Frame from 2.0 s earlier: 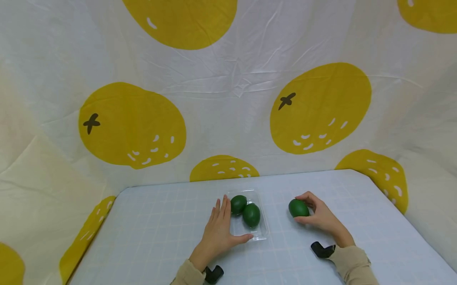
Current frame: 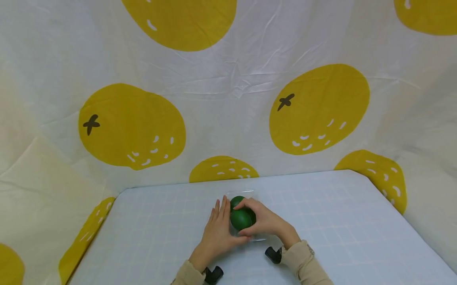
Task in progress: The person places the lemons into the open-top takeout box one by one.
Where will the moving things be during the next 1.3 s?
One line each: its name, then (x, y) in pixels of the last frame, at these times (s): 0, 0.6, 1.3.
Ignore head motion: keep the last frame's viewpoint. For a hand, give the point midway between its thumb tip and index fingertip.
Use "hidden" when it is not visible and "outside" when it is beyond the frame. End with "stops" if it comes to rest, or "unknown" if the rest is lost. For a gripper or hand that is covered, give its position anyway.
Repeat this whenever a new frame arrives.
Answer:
green lemon: (243, 219) (240, 223) (239, 227)

